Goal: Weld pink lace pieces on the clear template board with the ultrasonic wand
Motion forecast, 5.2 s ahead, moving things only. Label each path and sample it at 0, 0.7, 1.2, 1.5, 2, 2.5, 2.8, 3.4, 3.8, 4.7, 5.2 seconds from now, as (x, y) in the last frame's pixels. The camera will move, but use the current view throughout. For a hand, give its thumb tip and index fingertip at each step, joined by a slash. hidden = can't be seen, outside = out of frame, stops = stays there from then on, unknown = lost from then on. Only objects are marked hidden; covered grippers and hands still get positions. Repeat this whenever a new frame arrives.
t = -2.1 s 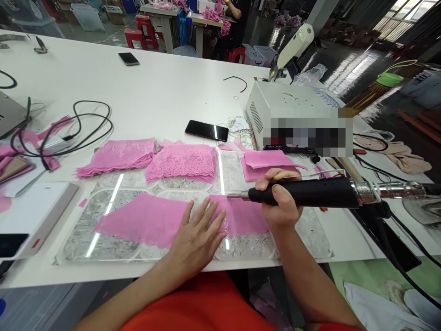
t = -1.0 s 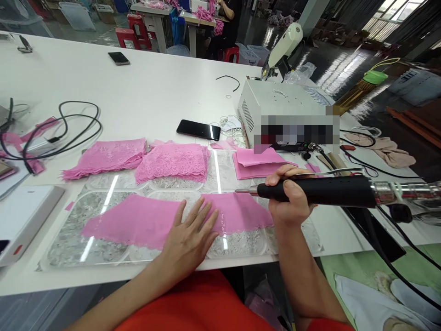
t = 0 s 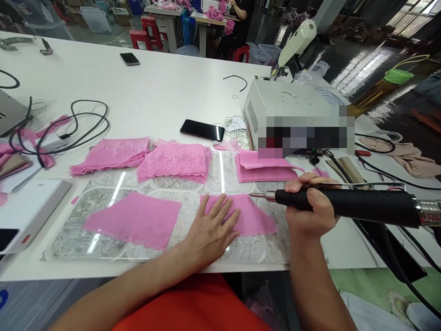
black ultrasonic welding wand: (351, 204) (343, 201) (344, 202) (340, 202) (338, 206) (324, 203) (321, 202) (405, 238) (373, 222) (390, 232) (407, 237)
left hand: (239, 231)/(239, 212) (239, 232)/(239, 212) (239, 232)/(239, 212) (238, 232)/(239, 212) (239, 233)/(238, 212) (234, 233)/(234, 214) (233, 233)/(232, 214) (236, 248)/(247, 230) stops
right hand: (309, 192)/(312, 186) (301, 191)/(306, 186) (301, 192)/(306, 186) (299, 193)/(304, 186) (296, 194)/(301, 188) (283, 194)/(289, 187) (280, 193)/(285, 189) (350, 219)/(351, 210) (325, 208)/(327, 201) (337, 216)/(339, 209) (348, 219)/(349, 212)

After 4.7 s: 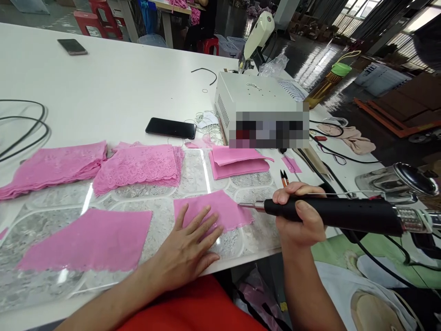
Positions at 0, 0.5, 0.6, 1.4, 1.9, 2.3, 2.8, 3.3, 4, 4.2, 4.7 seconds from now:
black ultrasonic welding wand: (339, 212) (351, 215) (365, 223) (378, 235) (325, 256) (279, 274) stops
lined pink lace piece: (214, 211) (214, 211) (214, 211) (214, 211) (214, 211) (189, 224) (135, 227) (95, 246) (77, 265) (70, 270) (39, 257)
left hand: (217, 252)/(225, 231) (216, 251)/(225, 229) (216, 250)/(225, 229) (221, 256)/(226, 238) (253, 219)/(255, 219) (179, 182)/(181, 189) (88, 201)/(79, 209) (40, 248)/(36, 258) (18, 275)/(29, 276) (8, 281)/(30, 264) outside/(13, 250)
right hand: (299, 204)/(300, 197) (307, 205)/(308, 198) (316, 210)/(316, 202) (335, 219)/(339, 208) unknown

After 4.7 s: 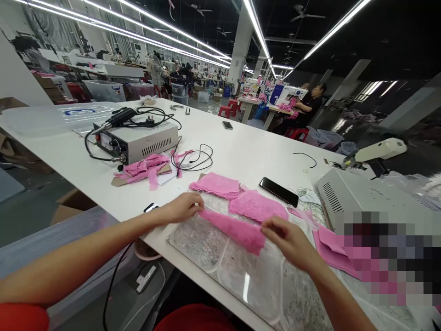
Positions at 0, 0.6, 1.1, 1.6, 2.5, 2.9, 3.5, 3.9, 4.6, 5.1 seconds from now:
lined pink lace piece: (234, 229) (218, 183) stops
lined pink lace piece: (233, 233) (219, 186) hidden hidden hidden hidden hidden hidden hidden hidden
sheer pink lace piece: hidden hidden (257, 203) (255, 204) (228, 246) stops
left hand: (200, 208)/(201, 213) (202, 181)/(200, 183) (239, 203)/(236, 207) (245, 189)/(243, 195) (228, 210)/(231, 211) (237, 209)/(237, 204) (234, 211)/(232, 211) (238, 210)/(236, 207) (235, 206)/(233, 209) (245, 211)/(244, 210)
right hand: (260, 228)/(261, 235) (245, 188)/(242, 187) (264, 218)/(262, 217) (274, 212)/(268, 205) (261, 219)/(257, 212) (260, 213)/(256, 210) (248, 215)/(246, 212) (250, 216)/(247, 213) (255, 211)/(251, 206) (254, 214)/(254, 210)

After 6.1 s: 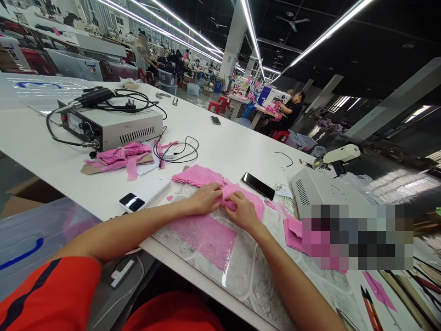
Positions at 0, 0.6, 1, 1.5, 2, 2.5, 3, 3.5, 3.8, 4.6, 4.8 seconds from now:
sheer pink lace piece: (241, 198) (241, 197) (240, 201) (287, 228) (284, 278) (279, 273) stops
left hand: (220, 202)/(221, 201) (220, 194)/(221, 197) (243, 207)/(233, 204) (263, 231)/(265, 229) (261, 277)/(267, 274) (303, 230)/(303, 234) (305, 233)/(303, 226) (305, 228)/(302, 222) (307, 228)/(304, 222) (305, 223)/(299, 219) unknown
right hand: (227, 205)/(224, 202) (225, 198)/(222, 199) (241, 188)/(240, 189) (304, 241)/(304, 249) (311, 300)/(310, 299) (334, 265)/(324, 255) (328, 254)/(319, 246) (321, 251)/(316, 235) (317, 249)/(314, 232) (317, 248)/(311, 233) (316, 243)/(310, 233)

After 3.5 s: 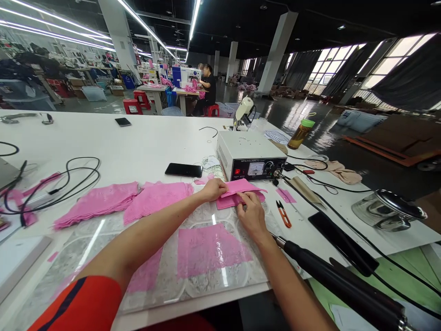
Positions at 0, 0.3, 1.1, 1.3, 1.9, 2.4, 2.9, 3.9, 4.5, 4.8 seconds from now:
plain pink mesh piece: (239, 188) (239, 188) (239, 188) (239, 189) (242, 189) (235, 193) (213, 248) (204, 240) stops
plain pink mesh piece: hidden hidden hidden hidden hidden hidden (210, 254) (205, 244) stops
right hand: (242, 203)/(236, 192) (240, 203)/(235, 190) (239, 202)/(233, 192) (237, 199)/(232, 192) (238, 201)/(232, 187) (236, 209)/(232, 208) (237, 257)/(225, 253) (247, 252)/(236, 248) stops

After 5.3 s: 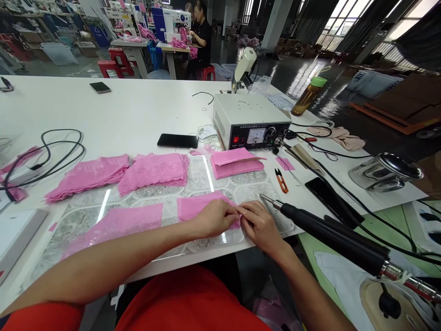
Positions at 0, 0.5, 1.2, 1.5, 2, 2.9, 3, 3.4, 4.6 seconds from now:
plain pink mesh piece: (202, 206) (202, 205) (199, 213) (150, 227) (129, 230) (103, 236) (101, 235) (115, 226) (115, 226)
plain pink mesh piece: (203, 209) (204, 208) (209, 223) (180, 229) (180, 229) (184, 221) (193, 219) (205, 213) (208, 210)
left hand: (236, 217)/(232, 229) (232, 219)/(227, 226) (191, 191)/(190, 198) (127, 204)/(125, 212) (75, 231)/(86, 238) (123, 244)/(137, 238) (141, 235)/(153, 234) (186, 218)/(188, 222) (192, 225)/(201, 213)
right hand: (243, 215)/(231, 207) (243, 213)/(231, 207) (237, 217)/(230, 212) (190, 214)/(183, 209) (170, 233)/(168, 238) (204, 206)/(200, 206) (214, 203)/(210, 202) (244, 209)/(242, 210) (230, 197)/(230, 202)

